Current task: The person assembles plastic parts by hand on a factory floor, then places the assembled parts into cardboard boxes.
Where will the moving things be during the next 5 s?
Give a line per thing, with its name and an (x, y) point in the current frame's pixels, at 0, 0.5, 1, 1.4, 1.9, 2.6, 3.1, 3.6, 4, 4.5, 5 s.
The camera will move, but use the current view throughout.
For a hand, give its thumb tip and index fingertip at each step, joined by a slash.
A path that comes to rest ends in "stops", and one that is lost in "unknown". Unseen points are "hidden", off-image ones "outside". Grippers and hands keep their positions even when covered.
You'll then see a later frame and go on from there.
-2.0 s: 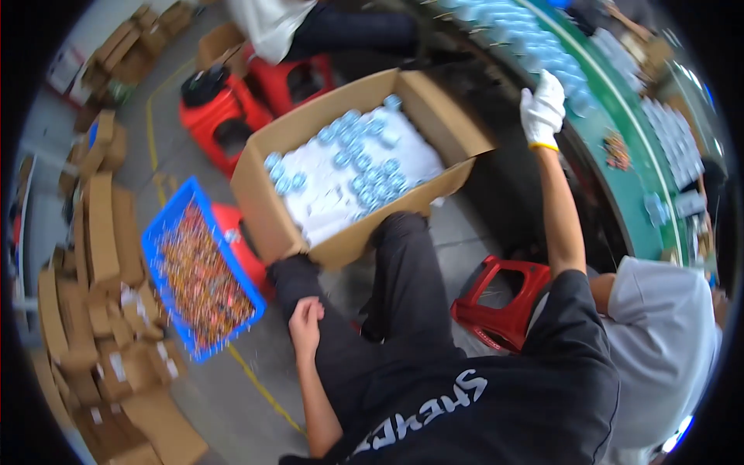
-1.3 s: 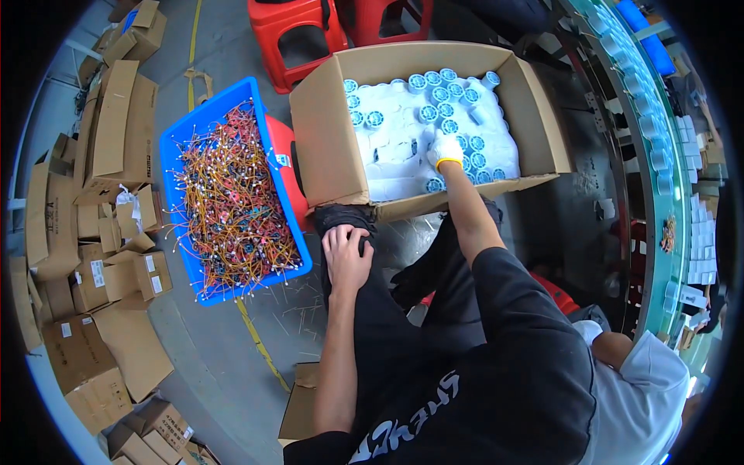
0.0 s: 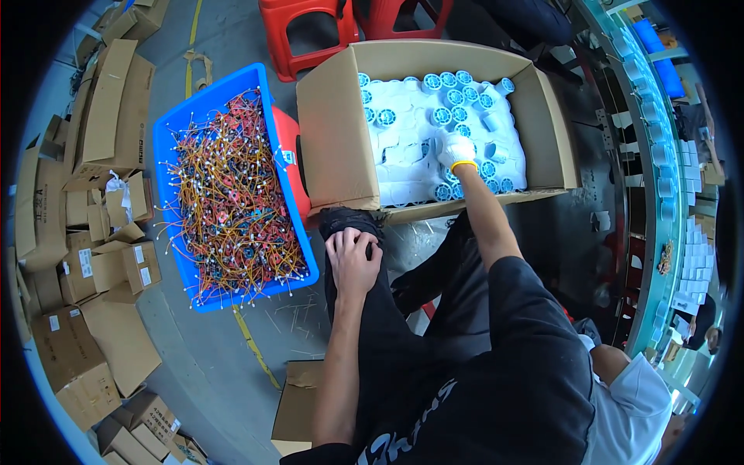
light blue plastic cylindrical housing: (444, 143) (396, 215) (303, 344) (297, 347) (314, 368) (297, 411) (283, 344) (289, 352) (293, 341) (315, 326) (322, 341)
small circuit board with orange wire: hidden hidden hidden (267, 233) (320, 334) (365, 354) (385, 405) (376, 402) (369, 398) (360, 364) (357, 369)
left hand: (374, 245)/(372, 242) (368, 248)/(367, 243) (281, 337)/(293, 327) (274, 341)/(284, 334) (290, 351)/(309, 339) (251, 393)/(286, 391) (235, 342)/(244, 313) (240, 360)/(241, 324) (241, 362)/(243, 314) (250, 347)/(289, 293) (258, 346)/(302, 311)
right hand: (439, 153)/(442, 137) (380, 244)/(381, 201) (284, 245)/(283, 223) (271, 239)/(277, 228) (326, 334)/(333, 316) (362, 359)/(347, 332) (376, 409)/(373, 398) (368, 404)/(366, 399) (359, 403)/(361, 392) (350, 379)/(362, 355) (364, 382)/(366, 359)

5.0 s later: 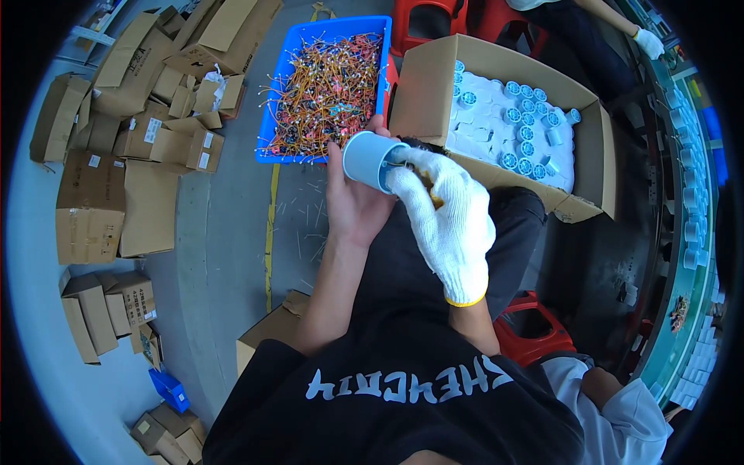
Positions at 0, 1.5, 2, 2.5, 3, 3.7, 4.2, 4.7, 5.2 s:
light blue plastic cylindrical housing: (373, 160) (354, 171) (361, 170) (367, 169) (377, 173) (411, 154) (424, 170) (418, 184) (459, 179)
small circuit board with orange wire: (396, 167) (366, 177) (371, 175) (370, 174) hidden hidden hidden hidden hidden
left hand: (321, 142)/(375, 121) (336, 139)/(362, 131) (338, 142)/(373, 132) (344, 140)/(379, 127) (351, 134)/(395, 133) (423, 171)/(391, 131) (430, 187)/(417, 147) (400, 143)/(405, 143) (451, 174)/(447, 157)
right hand: (396, 184)/(407, 163) (376, 192)/(383, 175) (380, 184)/(399, 176) (391, 178)/(426, 140) (385, 188)/(401, 141) (407, 167)/(429, 136) (422, 176)/(446, 135) (415, 183)/(427, 149) (456, 190)/(480, 158)

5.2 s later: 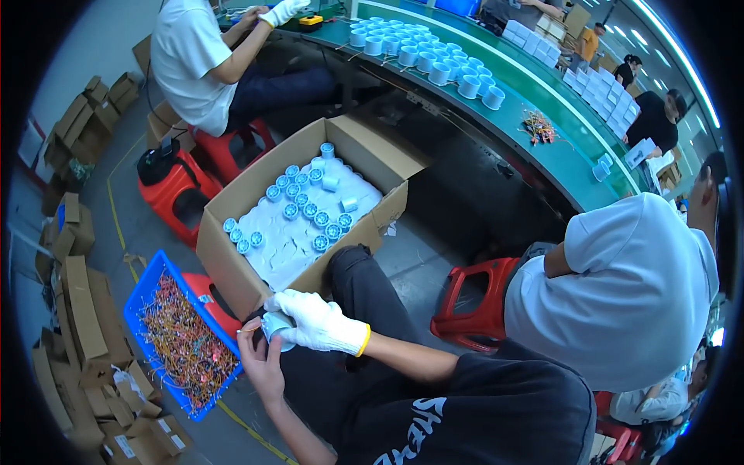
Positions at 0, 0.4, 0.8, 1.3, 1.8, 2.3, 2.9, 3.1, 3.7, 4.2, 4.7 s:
light blue plastic cylindrical housing: (277, 329) (309, 259) (462, 87) hidden hidden hidden hidden hidden hidden hidden hidden
light blue plastic cylindrical housing: hidden hidden hidden hidden hidden (289, 236) (264, 397) (278, 416) (256, 414) (213, 370) (203, 371)
small circuit board with orange wire: hidden hidden hidden hidden hidden hidden hidden hidden (180, 345) (177, 364) (188, 362)
left hand: (270, 333)/(258, 326) (304, 279)/(286, 268) (289, 335)/(285, 328) (281, 344)/(284, 343) (280, 332)/(279, 332) (277, 328)/(278, 329) (243, 399)/(251, 383) (258, 417)/(266, 406) (234, 412)/(238, 402) (197, 361)/(189, 358) (199, 364)/(189, 363)
right hand: (283, 337)/(270, 303) (308, 265)/(313, 226) (445, 89)/(470, 79) (431, 104)/(448, 91) (323, 244)/(326, 236) (296, 254)/(290, 242) (246, 353)/(232, 340) (209, 345)/(206, 336) (177, 341)/(180, 342) (172, 357)/(174, 357) (191, 366)/(190, 359)

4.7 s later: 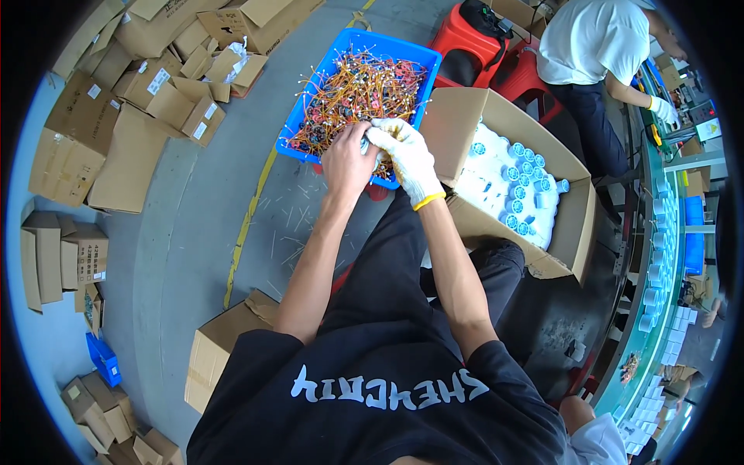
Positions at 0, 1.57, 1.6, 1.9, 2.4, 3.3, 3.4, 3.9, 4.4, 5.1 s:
light blue plastic cylindrical housing: (367, 144) (369, 142) (373, 141) (385, 163) (405, 168) (428, 180) (435, 181) (415, 192) (402, 182) (407, 178)
small circuit board with orange wire: (373, 124) (458, 152) (460, 154) (466, 208) (451, 213) (450, 199) (457, 196) (450, 194) stops
left hand: (375, 138)/(369, 125) (371, 113)/(362, 118) (371, 111)/(370, 118) (367, 136)/(391, 138) (381, 137)/(407, 140) (390, 151)/(431, 148) (396, 150)/(438, 150) (390, 143)/(424, 150) (388, 152)/(415, 160) (387, 137)/(423, 155)
right hand: (376, 130)/(376, 126) (469, 159)/(456, 148) (470, 163)/(458, 151) (459, 218)/(471, 192) (439, 225)/(457, 203) (438, 207)/(460, 195) (443, 205)/(467, 191) (437, 213)/(449, 205) (440, 211)/(454, 201) (446, 203)/(459, 189)

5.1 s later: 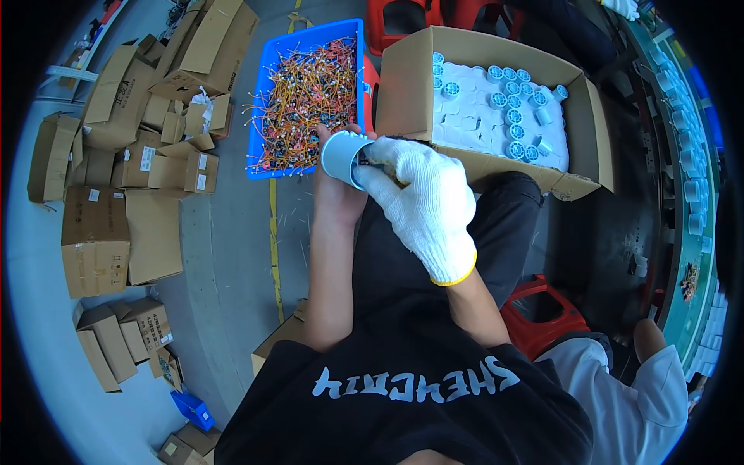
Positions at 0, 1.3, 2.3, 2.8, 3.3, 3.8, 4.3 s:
light blue plastic cylindrical housing: (348, 159) (357, 169) (388, 154) (391, 154) (395, 153) (393, 148) (388, 144)
small circuit board with orange wire: (364, 159) (362, 170) hidden hidden hidden hidden (387, 145)
left hand: (310, 132)/(352, 130) (321, 127)/(353, 133) (380, 159)/(372, 137) (407, 176)/(367, 126) (417, 184)/(372, 119) (405, 162)/(374, 116) (375, 150)/(361, 114)
right hand: (368, 173)/(376, 152) (372, 173)/(398, 130) (389, 170)/(404, 127) (393, 167)/(403, 126) (394, 166)/(407, 124) (395, 152)/(403, 122) (398, 150)/(401, 120)

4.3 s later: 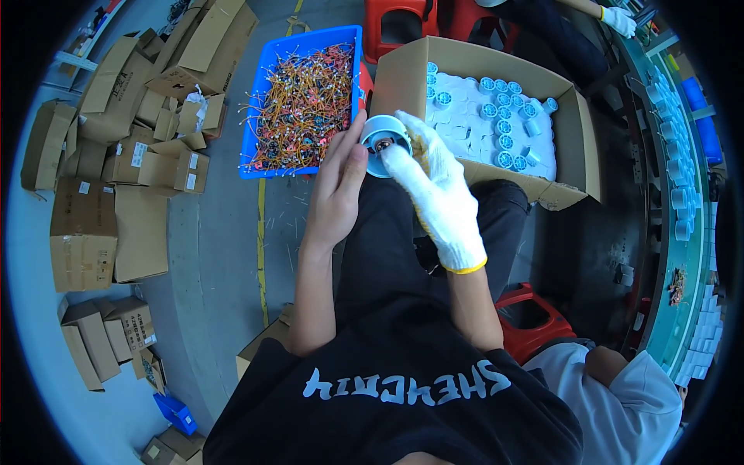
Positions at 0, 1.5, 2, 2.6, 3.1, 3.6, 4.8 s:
light blue plastic cylindrical housing: (385, 144) (358, 150) (355, 152) (354, 155) (361, 156) (392, 161) (397, 178)
small circuit board with orange wire: (384, 145) (359, 150) (366, 153) (366, 156) (366, 158) hidden hidden
left hand: (372, 149)/(360, 114) (322, 133)/(368, 121) (322, 136)/(372, 117) (321, 135)/(371, 123) (323, 130)/(377, 120) (343, 136)/(387, 135) (384, 150)/(385, 139)
right hand: (395, 150)/(398, 122) (382, 178)/(392, 155) (367, 169)/(381, 153) (368, 172)/(383, 160) (376, 185)/(393, 153) (380, 184)/(403, 134) (389, 185)/(410, 138)

